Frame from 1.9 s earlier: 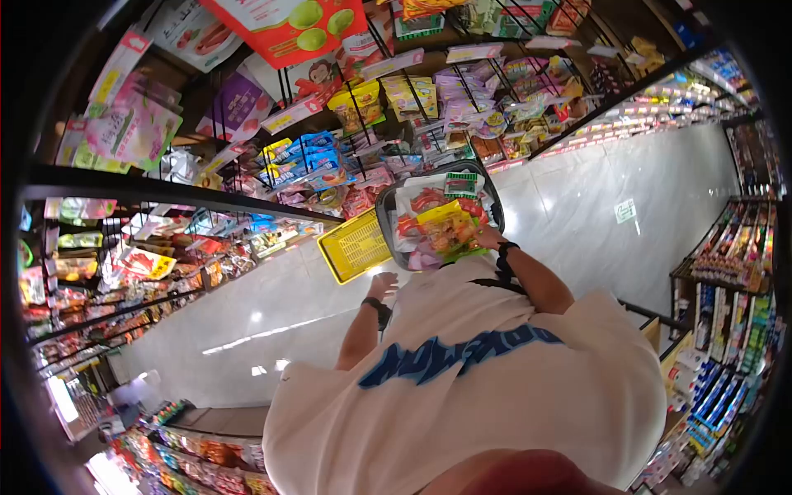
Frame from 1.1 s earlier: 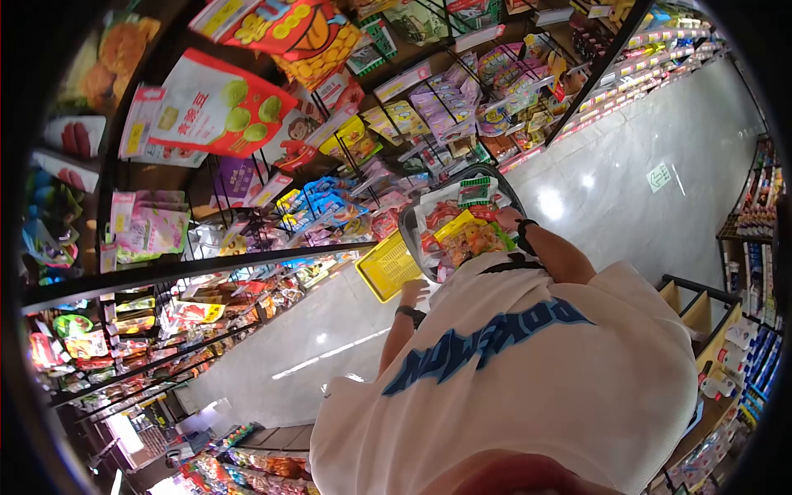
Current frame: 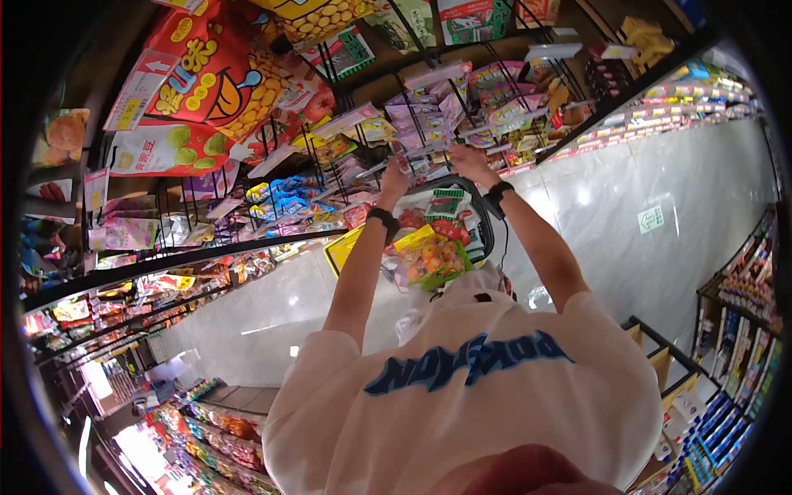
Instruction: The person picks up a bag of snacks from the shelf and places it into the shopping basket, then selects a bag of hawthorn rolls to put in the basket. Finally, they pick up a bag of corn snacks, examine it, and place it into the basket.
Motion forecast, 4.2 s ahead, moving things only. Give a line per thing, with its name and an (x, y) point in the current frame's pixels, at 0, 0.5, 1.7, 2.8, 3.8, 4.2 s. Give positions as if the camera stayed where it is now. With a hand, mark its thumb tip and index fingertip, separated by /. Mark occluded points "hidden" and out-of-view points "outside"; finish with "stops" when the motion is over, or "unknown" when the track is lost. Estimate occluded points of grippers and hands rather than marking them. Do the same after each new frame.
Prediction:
lilac snack pouch: (423, 131) (423, 131) (423, 131) (431, 141) (453, 228) (447, 204)
left hand: (402, 173)/(402, 158) (410, 215)/(415, 216) (410, 180)/(411, 165) (420, 160)/(403, 148) (442, 223)/(442, 218) (438, 213)/(436, 213)
right hand: (450, 158)/(449, 149) (506, 237)/(506, 243) (462, 161)/(455, 151) (468, 148)/(463, 140) (468, 220)/(468, 210) (460, 202)/(461, 200)

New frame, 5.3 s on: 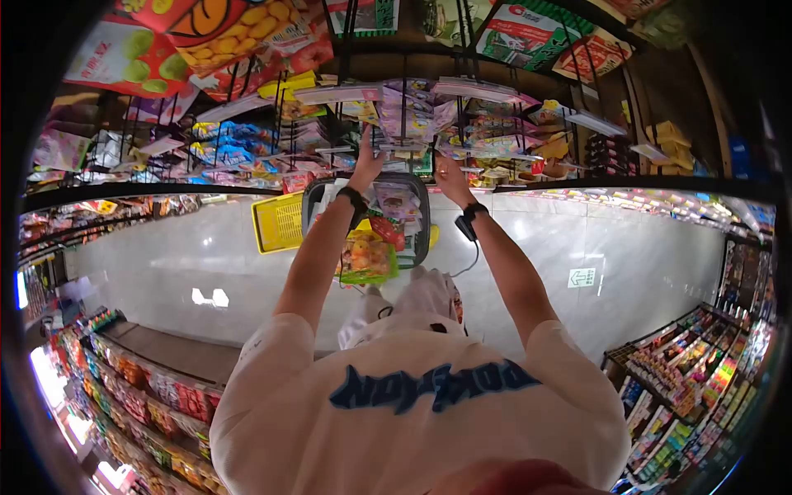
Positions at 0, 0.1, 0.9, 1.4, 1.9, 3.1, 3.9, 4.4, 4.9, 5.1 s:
lilac snack pouch: (406, 125) (404, 125) (407, 189) (405, 249) (396, 205) (400, 204) (400, 204) (400, 204) hidden hidden
lilac snack pouch: hidden hidden hidden hidden hidden (410, 122) (403, 187) (402, 249) (396, 205) (395, 202)
left hand: (382, 151)/(371, 126) (388, 147)/(377, 126) (393, 175)/(391, 174) (395, 249)/(399, 238) (395, 216)/(396, 209) (389, 154)/(382, 134) (397, 194)/(391, 182) (391, 237)/(385, 238) (386, 206)/(383, 206) (385, 201)/(380, 199)
right hand: (437, 175)/(440, 158) (427, 160)/(436, 138) (426, 191)/(430, 181) (419, 241)/(429, 239) (409, 206)/(411, 211) (435, 159)/(436, 144) (428, 189)/(428, 192) (419, 236)/(427, 228) (410, 207)/(415, 203) (408, 202)/(412, 203)

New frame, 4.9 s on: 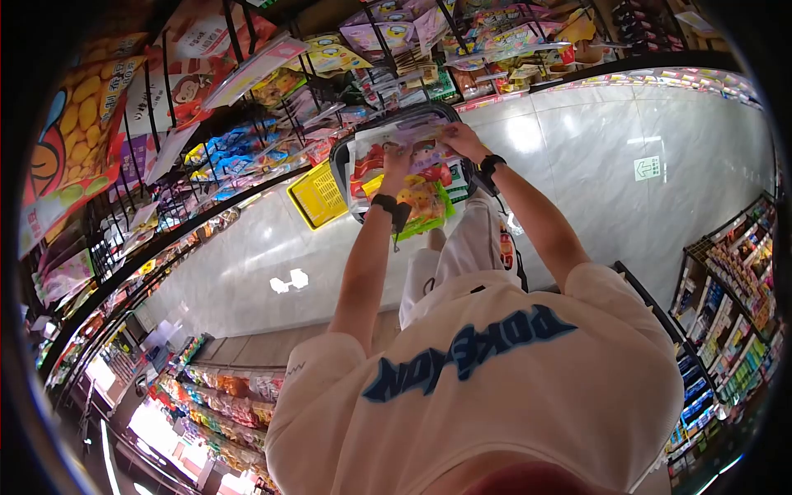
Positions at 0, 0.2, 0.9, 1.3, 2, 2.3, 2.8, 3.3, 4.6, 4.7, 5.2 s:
lilac snack pouch: hidden hidden hidden (388, 39) (378, 41) (406, 100) (462, 203) (461, 203) (446, 168) stops
left hand: (412, 146)/(410, 147) (408, 142)/(404, 141) (408, 140)/(396, 135) (379, 136)/(376, 128) (370, 183)/(371, 169) (366, 192)/(368, 179) (436, 192)/(451, 205) (462, 194)/(463, 191) (386, 150)/(386, 141) (376, 126)/(371, 112) (369, 79)/(359, 59)
right hand: (439, 139)/(444, 132) (436, 133)/(441, 133) (435, 114)/(437, 119) (437, 79)/(431, 64) (406, 43)/(409, 39) (432, 67)/(432, 66) (478, 179)/(482, 184) (466, 188)/(466, 200) (464, 115)/(453, 108) (450, 85)/(435, 73) (419, 57)/(414, 31)

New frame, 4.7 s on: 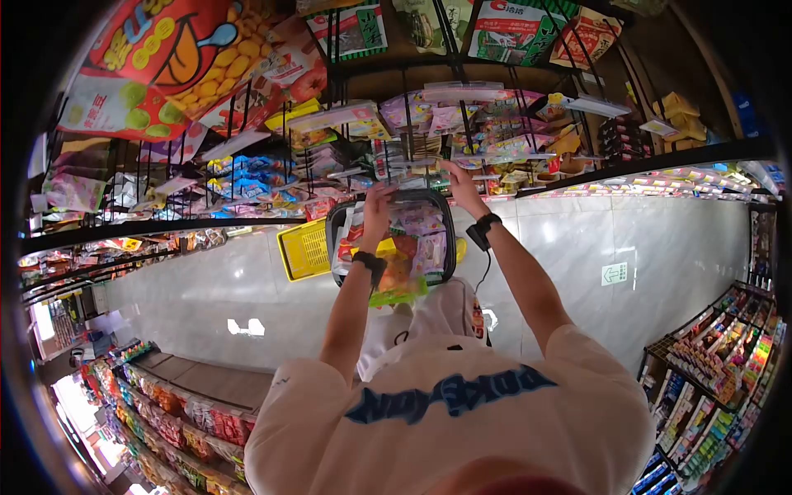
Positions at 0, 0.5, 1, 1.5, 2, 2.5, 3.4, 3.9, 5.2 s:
lilac snack pouch: hidden (407, 113) (406, 121) (416, 153) (414, 251) (414, 279) (415, 247) (415, 231) (412, 228)
left hand: (385, 196)/(384, 183) (388, 155)/(386, 135) (399, 141)/(395, 131) (394, 168)/(399, 170) (398, 255)/(398, 257) (403, 276)/(404, 282) (398, 243)/(399, 246) (388, 266)/(389, 264) (344, 172)/(338, 153)
right hand: (452, 177)/(442, 164) (433, 147)/(436, 124) (446, 185)/(443, 166) (457, 234)/(452, 227) (426, 256)/(427, 258) (429, 273)/(434, 272) (423, 246)/(428, 254) (420, 239)/(426, 234) (374, 156)/(384, 131)

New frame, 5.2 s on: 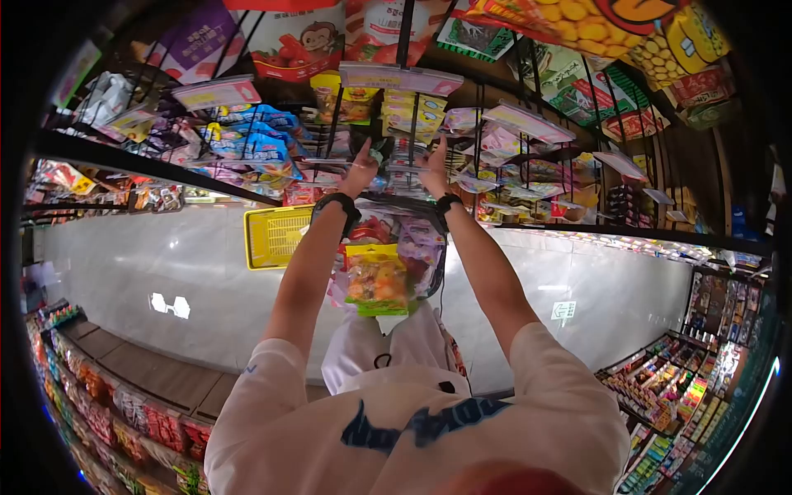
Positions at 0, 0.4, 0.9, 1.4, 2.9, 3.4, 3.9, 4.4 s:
pale yellow snack pouch: (412, 116) (412, 117) (399, 178) (400, 299) (423, 274) (418, 265) (419, 271) (419, 271)
left hand: (374, 164)/(371, 140) (402, 157)/(396, 130) (378, 185)/(367, 174) (387, 293)/(392, 288) (416, 283)/(413, 276) (399, 285)/(395, 276) (343, 300)/(347, 290) (303, 321)/(306, 326)
right hand: (420, 158)/(437, 135) (415, 147)/(421, 141) (422, 176)/(422, 180) (421, 282)/(413, 285) (433, 265)/(431, 263) (434, 262)/(433, 265) (462, 296)/(454, 297) (452, 308)/(449, 309)

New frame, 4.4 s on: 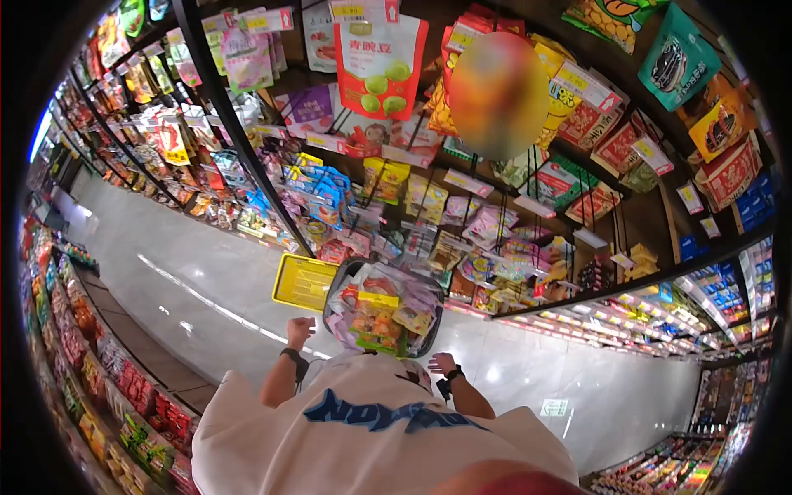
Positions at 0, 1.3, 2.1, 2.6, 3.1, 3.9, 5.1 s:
left hand: (313, 318)/(314, 324) (292, 198)/(297, 197) (207, 93)/(209, 87) (250, 95)/(255, 88) outside outside outside
right hand: (434, 353)/(431, 355) (329, 218)/(326, 216) (278, 105)/(277, 101) (305, 115)/(301, 113) (382, 45)/(375, 48) outside outside

